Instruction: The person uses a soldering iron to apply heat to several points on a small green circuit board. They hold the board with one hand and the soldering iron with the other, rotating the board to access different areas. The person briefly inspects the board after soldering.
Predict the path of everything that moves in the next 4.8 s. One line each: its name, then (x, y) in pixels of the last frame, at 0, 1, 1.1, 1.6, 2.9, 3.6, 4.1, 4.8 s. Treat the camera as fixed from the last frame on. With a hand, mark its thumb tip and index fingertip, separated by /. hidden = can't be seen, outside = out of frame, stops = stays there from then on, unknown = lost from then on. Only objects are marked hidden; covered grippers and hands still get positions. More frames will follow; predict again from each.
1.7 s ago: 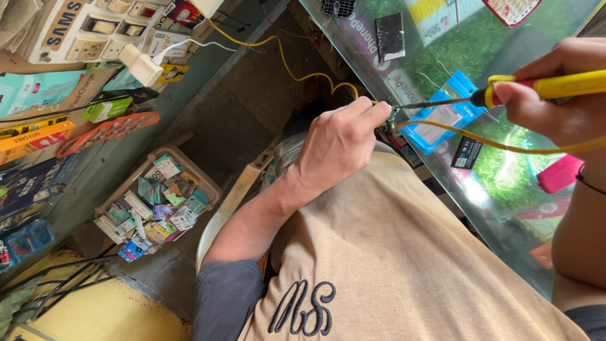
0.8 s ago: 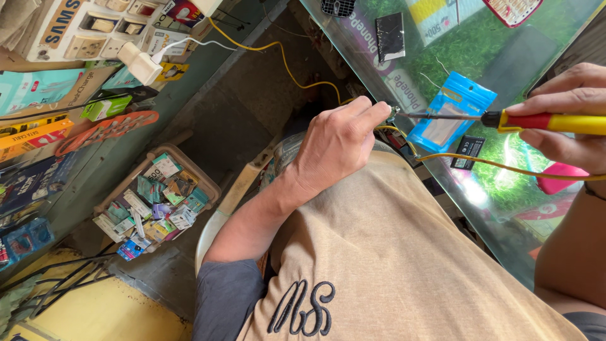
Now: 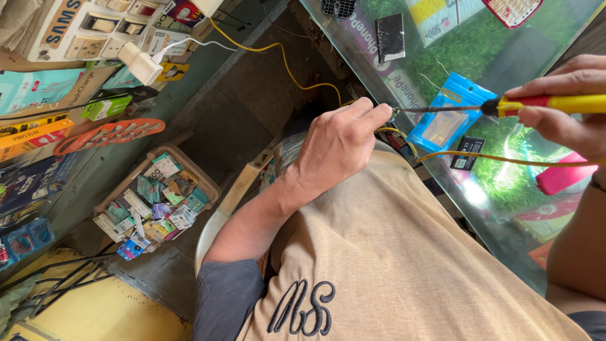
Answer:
right hand: (522, 109)/(521, 91) (518, 102)/(526, 88) (516, 102)/(525, 88) (514, 106)/(524, 91) (511, 108)/(524, 88) (508, 104)/(521, 90) (535, 98)/(529, 102) (525, 101)/(526, 102)

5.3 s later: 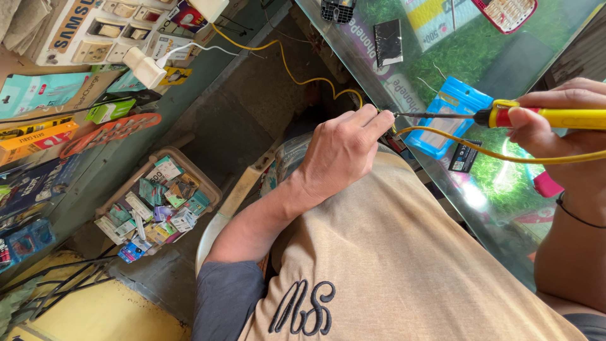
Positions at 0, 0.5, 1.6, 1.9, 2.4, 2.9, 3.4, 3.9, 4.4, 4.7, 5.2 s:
yellow and red soldering iron: (526, 117) (525, 121) (524, 124) (525, 124) (524, 126) (524, 126) (527, 123) (555, 123) (503, 170) (500, 165) (513, 125)
left hand: (374, 135)/(388, 116) (374, 134)/(389, 116) (375, 133)/(388, 117) (375, 132)/(388, 117) (375, 134)/(389, 116) (375, 135)/(389, 114) (375, 135)/(390, 114) (370, 126)/(380, 114) stops
right hand: (513, 112)/(523, 105) (505, 116)/(518, 104) (500, 122)/(513, 109) (504, 122)/(517, 109) (504, 125)/(516, 109) (504, 127)/(517, 109) (506, 125)/(518, 109) (572, 129)/(549, 117) (499, 172)/(510, 155) (499, 158)/(504, 148) (522, 115)/(510, 119)

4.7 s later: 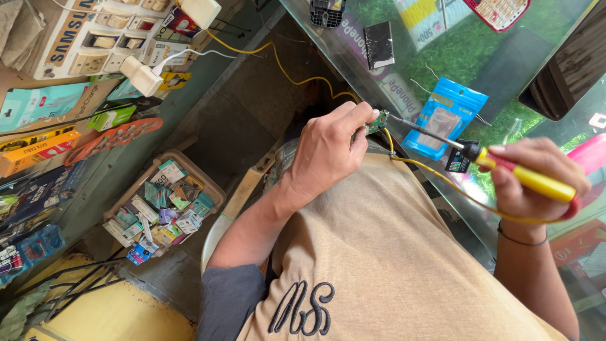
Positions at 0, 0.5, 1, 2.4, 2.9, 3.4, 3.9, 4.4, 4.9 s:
yellow and red soldering iron: (498, 164) (511, 124) (512, 115) (516, 96) stops
right hand: (496, 157)/(502, 147) (519, 114)/(507, 117) (524, 103)/(512, 111) (525, 79)/(519, 95) stops

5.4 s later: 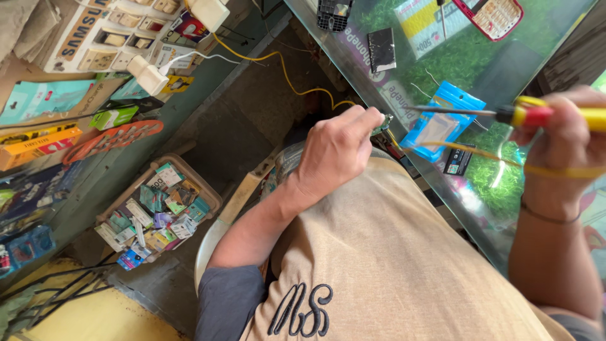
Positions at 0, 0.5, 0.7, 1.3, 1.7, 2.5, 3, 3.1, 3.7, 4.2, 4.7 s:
yellow and red soldering iron: (533, 117) (465, 189) (454, 182) (460, 164) (460, 161) (454, 169) (471, 163) (467, 166) (461, 165) (458, 168) (448, 177)
small green circuit board with screen: (382, 124) (363, 123) stops
left hand: (366, 132)/(378, 118) (361, 123)/(361, 107) (363, 122)/(359, 108) (362, 119)/(357, 108) (363, 119)/(358, 109) (362, 121)/(357, 110) stops
right hand: (558, 112)/(537, 118) (463, 187)/(477, 179) (451, 181)/(464, 176) (459, 161)/(472, 153) (457, 161)/(471, 152) (449, 165)/(465, 157) (475, 167)/(488, 161) (472, 167)/(484, 161) (464, 165)/(477, 158) (460, 167)/(473, 161) (446, 177)/(461, 169)

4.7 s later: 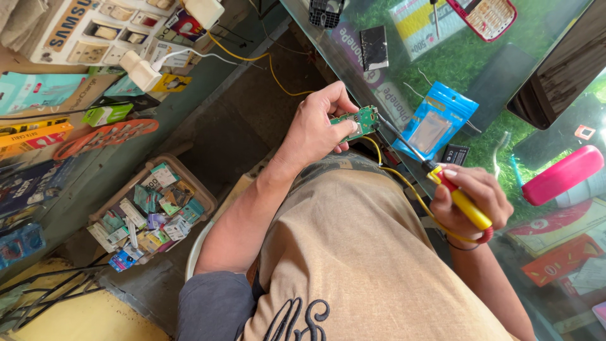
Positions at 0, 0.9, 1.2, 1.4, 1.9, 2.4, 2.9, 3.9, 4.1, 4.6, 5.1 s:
yellow and red soldering iron: (442, 180) (491, 165) (489, 166) (490, 166) (487, 166) (485, 167) (486, 170) (489, 169) (489, 170) (483, 168) (465, 171)
small green circuit board with screen: (355, 124) (355, 154) (357, 173) (364, 178) (372, 171) (372, 180) (376, 186) (371, 192) (370, 160) (354, 110) (352, 108)
left hand: (355, 122)/(349, 114) (351, 158)/(343, 144) (359, 178)/(349, 162) (362, 185)/(354, 167) (368, 188)/(361, 179) (365, 195)/(362, 206) (367, 209)/(367, 213) (360, 215)/(363, 210) (365, 169)/(366, 177) (355, 121)/(367, 108) (355, 122)/(365, 107)
right hand: (440, 180)/(455, 172) (507, 176)/(506, 163) (506, 180)/(504, 162) (506, 182)/(508, 162) (503, 183)/(506, 162) (501, 182)/(504, 164) (499, 184)/(503, 166) (503, 187)/(507, 164) (504, 187)/(507, 164) (494, 183)/(500, 163) (473, 173)/(475, 162)

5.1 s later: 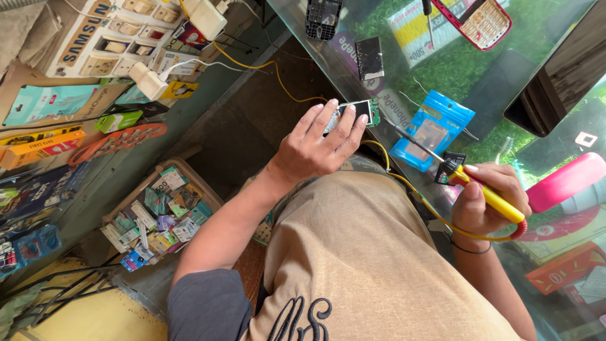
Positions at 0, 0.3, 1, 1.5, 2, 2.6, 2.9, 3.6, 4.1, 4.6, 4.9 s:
yellow and red soldering iron: (464, 177) (457, 178) (453, 175) (443, 183) (442, 179) (441, 175) (440, 173) (443, 169) (447, 167) (461, 170) (470, 176)
right hand: (472, 180)/(474, 168) (463, 177)/(467, 168) (458, 174)/(463, 166) (444, 178)/(451, 170) (446, 176)/(444, 165) (444, 172)/(443, 159) (443, 169)/(443, 160) (445, 165)/(445, 156) (444, 162)/(448, 153) (465, 164)/(472, 157) (478, 170)/(483, 166)

